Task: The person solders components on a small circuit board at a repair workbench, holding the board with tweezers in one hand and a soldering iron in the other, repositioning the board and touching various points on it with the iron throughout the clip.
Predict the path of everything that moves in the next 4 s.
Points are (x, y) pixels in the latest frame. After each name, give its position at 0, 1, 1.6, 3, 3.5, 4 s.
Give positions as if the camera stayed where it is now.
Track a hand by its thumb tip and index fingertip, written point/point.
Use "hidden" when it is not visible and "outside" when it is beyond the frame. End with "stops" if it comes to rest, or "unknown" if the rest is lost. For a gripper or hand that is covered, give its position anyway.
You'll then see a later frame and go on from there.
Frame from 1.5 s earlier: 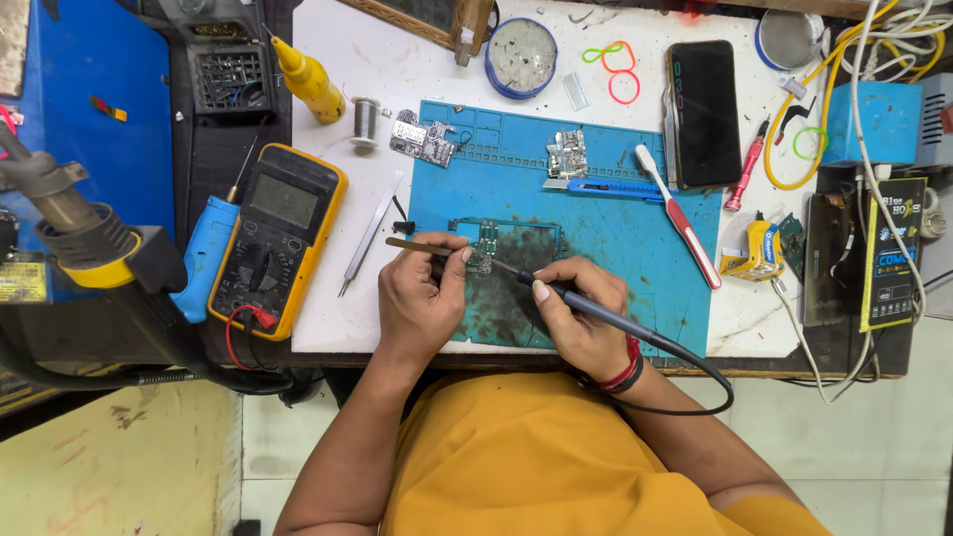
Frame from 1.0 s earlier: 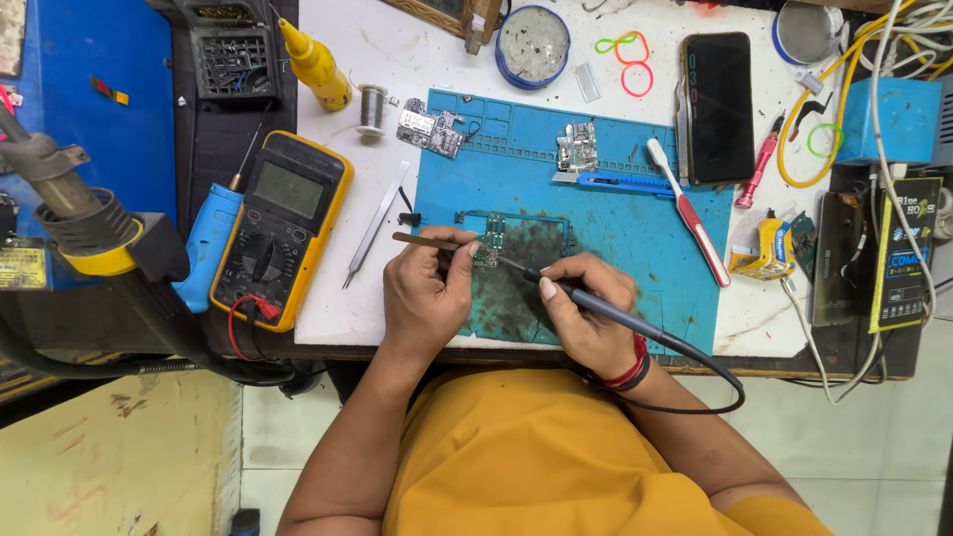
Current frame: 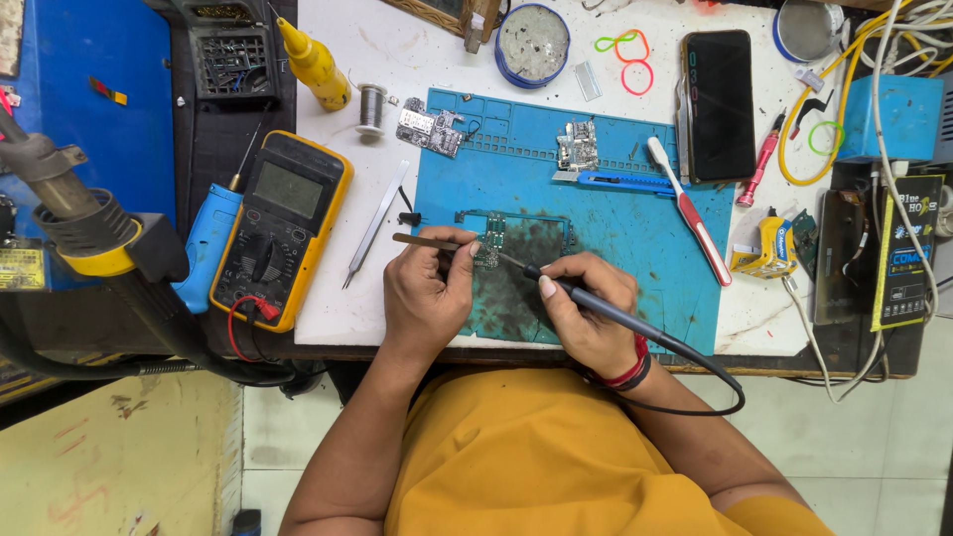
soldering iron with dark handle: (593, 302) (591, 296) (589, 294) (589, 303) (559, 282) (579, 320)
small green circuit board: (493, 235) (492, 232) (498, 222) (499, 228) (503, 233) (516, 238)
right hand: (546, 279)/(551, 271) (543, 275)/(546, 268) (546, 268)/(551, 253) (544, 277)/(548, 266) (524, 265)/(547, 227) (530, 282)/(537, 271)

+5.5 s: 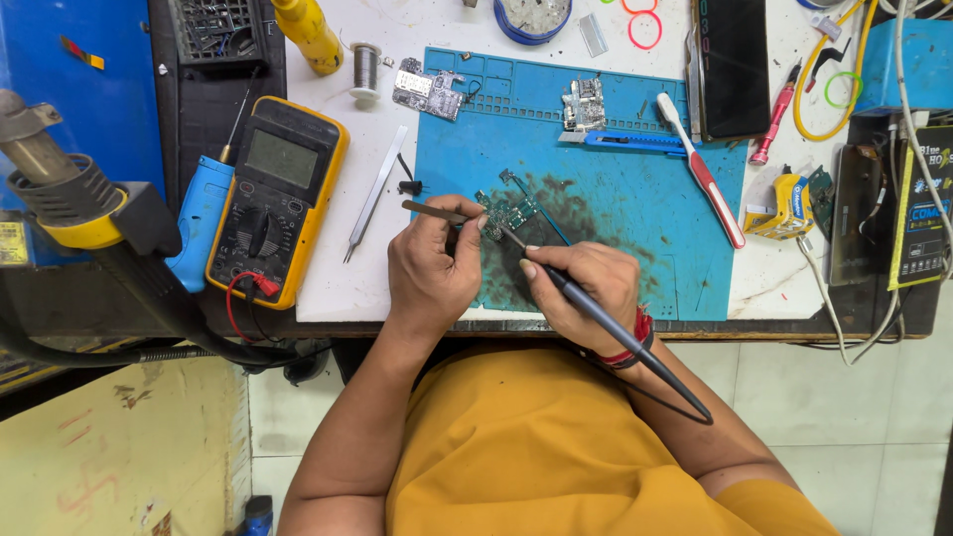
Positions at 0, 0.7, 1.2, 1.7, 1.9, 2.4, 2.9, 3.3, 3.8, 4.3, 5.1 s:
right hand: (528, 263)/(533, 252) (527, 261)/(534, 249) (527, 262)/(534, 250) (530, 257)/(551, 236) (525, 264)/(543, 248) (524, 263)/(536, 253) stops

